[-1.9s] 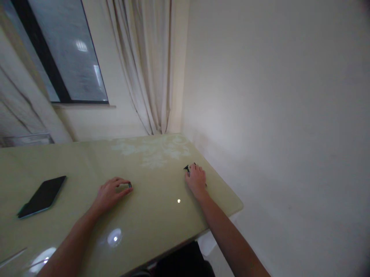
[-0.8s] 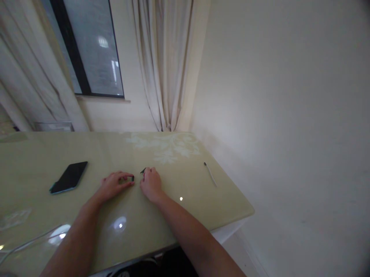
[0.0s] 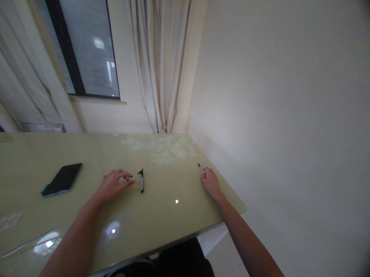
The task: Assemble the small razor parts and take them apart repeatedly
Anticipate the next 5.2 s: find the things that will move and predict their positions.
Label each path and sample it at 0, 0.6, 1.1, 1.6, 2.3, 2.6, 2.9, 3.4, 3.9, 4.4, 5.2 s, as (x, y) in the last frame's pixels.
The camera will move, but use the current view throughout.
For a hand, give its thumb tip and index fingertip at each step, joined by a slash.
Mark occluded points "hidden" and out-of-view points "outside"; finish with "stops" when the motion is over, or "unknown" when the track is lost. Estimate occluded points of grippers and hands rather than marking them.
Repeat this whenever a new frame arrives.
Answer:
silver and black razor handle: (142, 182) (142, 182) (142, 182) (142, 182) (142, 182) (143, 179) (143, 177) (171, 167) (170, 168) (169, 177) (166, 175)
small green razor cartridge: (140, 171) (140, 171) (140, 171) (140, 171) (140, 171) (141, 171) (142, 170) (171, 156) (167, 164) (163, 171) (163, 172)
white toothbrush with dark bristles: (203, 172) (156, 175) (158, 175) (162, 179) stops
left hand: (133, 180)/(131, 178) (144, 192)/(144, 182) (144, 192)/(144, 182) (140, 186)/(139, 179) (139, 178)/(130, 189) (145, 181)/(134, 193) (144, 183)/(137, 193) (168, 175)/(164, 180) (163, 170)/(162, 167) (162, 175)/(162, 166) (161, 178)/(162, 170)
right hand: (204, 175)/(201, 171) (155, 181)/(153, 177) (155, 182)/(154, 177) (160, 172)/(159, 172) (168, 165)/(170, 175) (169, 164)/(172, 173) (172, 162)/(177, 171) (176, 161)/(167, 168) (170, 167)/(166, 173) (168, 171)/(164, 180) (166, 173)/(165, 182)

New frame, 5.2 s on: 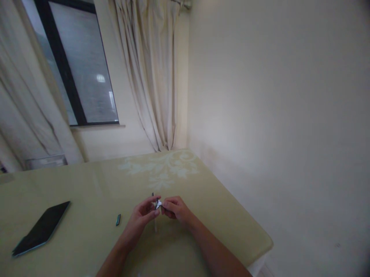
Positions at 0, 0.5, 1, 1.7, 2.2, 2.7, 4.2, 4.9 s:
silver and black razor handle: (162, 206) (167, 201) (194, 186) (196, 185) (175, 195) (172, 197) (165, 212) (167, 210)
small green razor cartridge: (119, 220) (119, 220) (119, 220) (119, 220) (119, 220) (118, 219) (154, 215) (157, 212)
small green razor cartridge: (157, 204) (156, 202) (187, 196) (189, 197) stops
left hand: (159, 209)/(161, 198) (158, 208)/(158, 196) (186, 201)/(188, 197) (187, 202)/(187, 190) (129, 215)/(127, 202) (123, 221)/(125, 212) (160, 216)/(159, 204) (159, 215)/(159, 202)
right hand: (163, 202)/(164, 213) (167, 196)/(165, 207) (196, 178)/(189, 184) (198, 178)/(191, 184) (176, 185)/(172, 193) (172, 190)/(168, 197) (157, 209)/(154, 217) (160, 208)/(155, 213)

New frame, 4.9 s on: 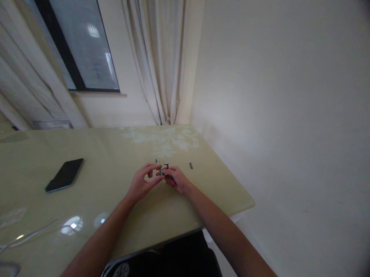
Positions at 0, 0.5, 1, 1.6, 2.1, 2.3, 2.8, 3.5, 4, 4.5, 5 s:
right hand: (162, 171)/(158, 174) (160, 172)/(162, 172) (159, 173)/(164, 174) (160, 176)/(164, 175) (160, 175)/(163, 174) (159, 173)/(163, 169) (162, 168)/(162, 171) (164, 171)/(164, 181) (164, 173)/(163, 181) (163, 174)/(158, 178) (161, 174)/(158, 179)

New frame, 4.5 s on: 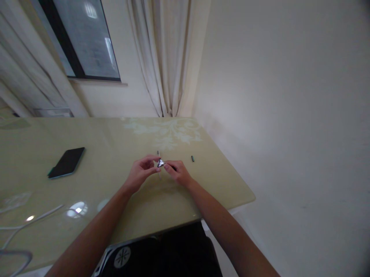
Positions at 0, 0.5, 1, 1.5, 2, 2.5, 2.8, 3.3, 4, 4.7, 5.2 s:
right hand: (164, 165)/(159, 169) (163, 166)/(160, 170) (163, 164)/(161, 168) (163, 166)/(160, 170) (162, 166)/(159, 170) (166, 162)/(168, 175) (166, 163)/(163, 174) (165, 164)/(162, 174) (162, 166)/(161, 173) (162, 166)/(162, 174) (162, 165)/(159, 170)

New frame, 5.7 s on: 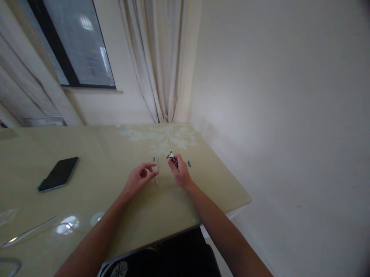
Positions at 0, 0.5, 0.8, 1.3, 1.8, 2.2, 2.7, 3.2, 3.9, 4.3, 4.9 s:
silver and black razor handle: (175, 161) (198, 164) (197, 159) (197, 161) stops
small green razor cartridge: (169, 155) (195, 154) stops
small green razor cartridge: (189, 163) (189, 163) (189, 163) (189, 163) (188, 161) (184, 166) (154, 164) (157, 166) (157, 167) (158, 167) (162, 167)
white toothbrush with dark bristles: (156, 170) (156, 169) (159, 164) (169, 163) (202, 152) (204, 153) (159, 152) (165, 157) (166, 157) (169, 157) (171, 156)
left hand: (158, 173)/(156, 167) (155, 177)/(151, 183) (156, 175)/(153, 181) (163, 175)/(161, 181) (190, 166)/(188, 163) (186, 168)/(183, 165) (157, 166)/(150, 162) (159, 169)/(155, 163) (160, 169)/(155, 163) (159, 167)/(157, 165) (161, 170)/(162, 166)
right hand: (168, 161)/(168, 161) (194, 157)/(194, 160) (194, 159)/(195, 161) (193, 154)/(194, 159) (200, 150)/(195, 161) (202, 150)/(198, 161) (157, 157)/(158, 164) (159, 165)/(156, 170) (158, 165)/(157, 170) (160, 164)/(165, 168) (163, 163)/(167, 166)

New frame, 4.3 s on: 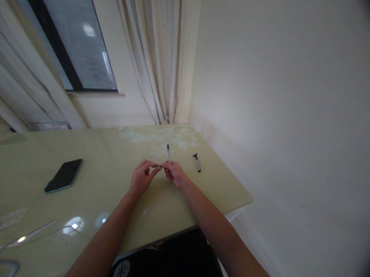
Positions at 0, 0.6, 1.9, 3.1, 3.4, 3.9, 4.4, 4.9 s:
small green razor cartridge: (159, 167) (163, 167) (155, 163) (151, 163) stops
white toothbrush with dark bristles: (169, 157) (172, 156) (165, 157) (162, 164) stops
left hand: (160, 168)/(158, 166) (162, 170)/(163, 167) (158, 166)/(155, 161) (155, 166)/(152, 160) stops
right hand: (160, 165)/(166, 168) (163, 163)/(168, 167) (168, 156)/(161, 166) (164, 162)/(165, 168) stops

